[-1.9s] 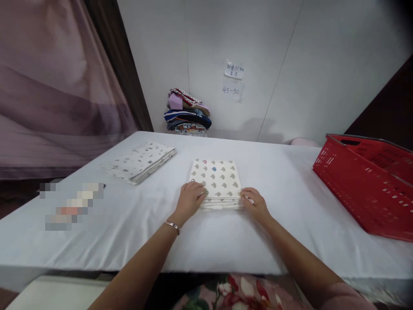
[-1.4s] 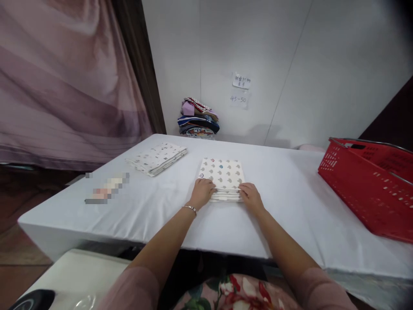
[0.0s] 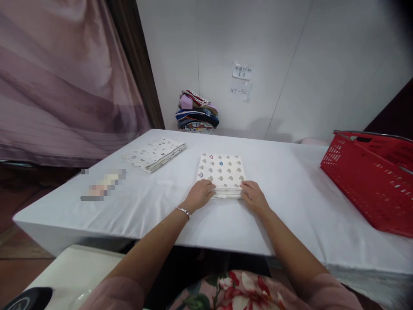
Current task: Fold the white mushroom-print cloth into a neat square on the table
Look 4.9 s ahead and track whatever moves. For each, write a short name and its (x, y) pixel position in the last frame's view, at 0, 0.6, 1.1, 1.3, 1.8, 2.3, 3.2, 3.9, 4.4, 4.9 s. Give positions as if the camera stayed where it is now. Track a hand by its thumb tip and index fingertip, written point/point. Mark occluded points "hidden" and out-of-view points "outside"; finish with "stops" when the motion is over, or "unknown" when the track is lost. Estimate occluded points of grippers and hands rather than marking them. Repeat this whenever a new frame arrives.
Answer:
left hand: (215, 192)/(216, 190) (215, 192)/(216, 191) (213, 188)/(217, 187) (213, 191)/(217, 190) (212, 193)/(217, 192) (203, 193)/(208, 190) (193, 196)/(195, 190) (197, 187)/(195, 190) (200, 187)/(197, 187) (195, 191)/(195, 192)
right hand: (244, 193)/(238, 186) (245, 194)/(237, 185) (244, 189)/(239, 185) (245, 191)/(239, 187) (244, 197)/(238, 188) (247, 193)/(241, 186) (240, 195)/(235, 187) (231, 196)/(226, 189) stops

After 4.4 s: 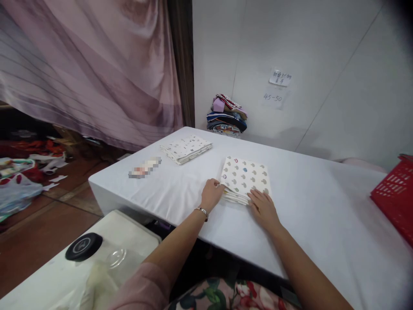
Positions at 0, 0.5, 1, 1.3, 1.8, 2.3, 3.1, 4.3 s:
right hand: (251, 202)/(246, 194) (251, 203)/(247, 194) (251, 203)/(247, 194) (242, 198)/(239, 188) (225, 191)/(224, 185) (226, 188)/(224, 188) (224, 190)/(225, 192) (224, 192)/(221, 191)

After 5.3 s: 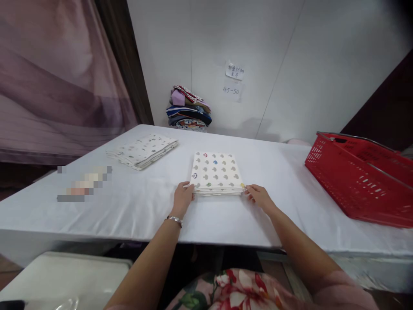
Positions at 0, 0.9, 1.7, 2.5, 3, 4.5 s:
left hand: (194, 185)/(190, 183) (194, 187)/(191, 183) (207, 189)/(209, 188) (208, 193)/(207, 195) (210, 182)/(208, 174) unknown
right hand: (246, 187)/(245, 191) (238, 188)/(236, 185) (228, 189)/(223, 190) (230, 193)/(223, 194) (227, 187)/(222, 189) (222, 165)/(227, 159)

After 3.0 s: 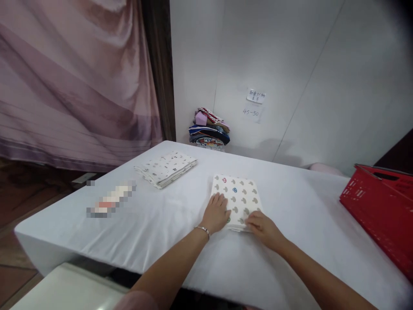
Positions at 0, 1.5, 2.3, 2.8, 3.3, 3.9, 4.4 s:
white mushroom-print cloth: (236, 201) (236, 206) (235, 203) (235, 203) (236, 203) (252, 211) (254, 208)
right hand: (249, 222)/(243, 223) (241, 191)/(247, 184) (242, 190)/(247, 184) unknown

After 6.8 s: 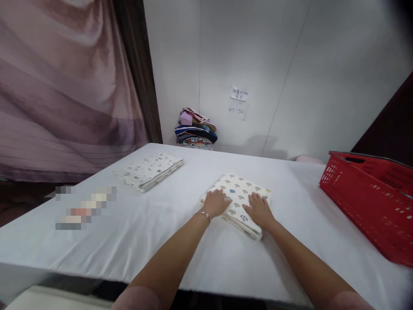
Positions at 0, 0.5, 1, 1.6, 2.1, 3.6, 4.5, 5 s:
white mushroom-print cloth: (239, 201) (237, 203) (236, 203) (239, 205) (239, 204) (243, 200) (224, 198) (222, 199)
left hand: (231, 198)/(228, 194) (227, 197)/(223, 188) (227, 196)/(223, 188) (227, 197)/(222, 187) (237, 205)/(232, 194) (228, 202)/(225, 194) (198, 186)/(192, 185) (218, 221)/(217, 208)
right hand: (245, 205)/(249, 196) (248, 193)/(253, 187) (246, 191)/(253, 185) (223, 183)/(228, 175) (224, 182)/(227, 176) (243, 231)/(240, 214) (218, 235)/(214, 216) (230, 239)/(225, 218)

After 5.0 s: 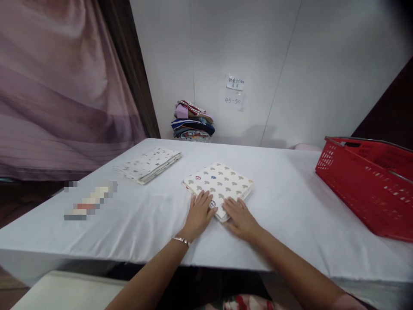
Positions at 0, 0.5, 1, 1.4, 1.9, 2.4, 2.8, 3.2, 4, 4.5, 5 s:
left hand: (214, 207)/(214, 196) (220, 220)/(223, 209) (222, 221)/(227, 211) (209, 223)/(217, 213) (217, 219)/(217, 214) (221, 217)/(222, 213) (220, 214)/(220, 216) (221, 218)/(221, 214) (220, 220)/(221, 215) (219, 214)/(219, 212) (215, 223)/(218, 214)
right hand: (226, 223)/(222, 205) (253, 184)/(253, 181) (249, 182)/(246, 183) (250, 194)/(249, 192) (246, 207)/(242, 203) (242, 207)/(237, 207) (243, 210)/(237, 210) (242, 213)/(238, 211) (242, 216)/(237, 211) (242, 206)/(237, 205) (245, 213)/(237, 208)

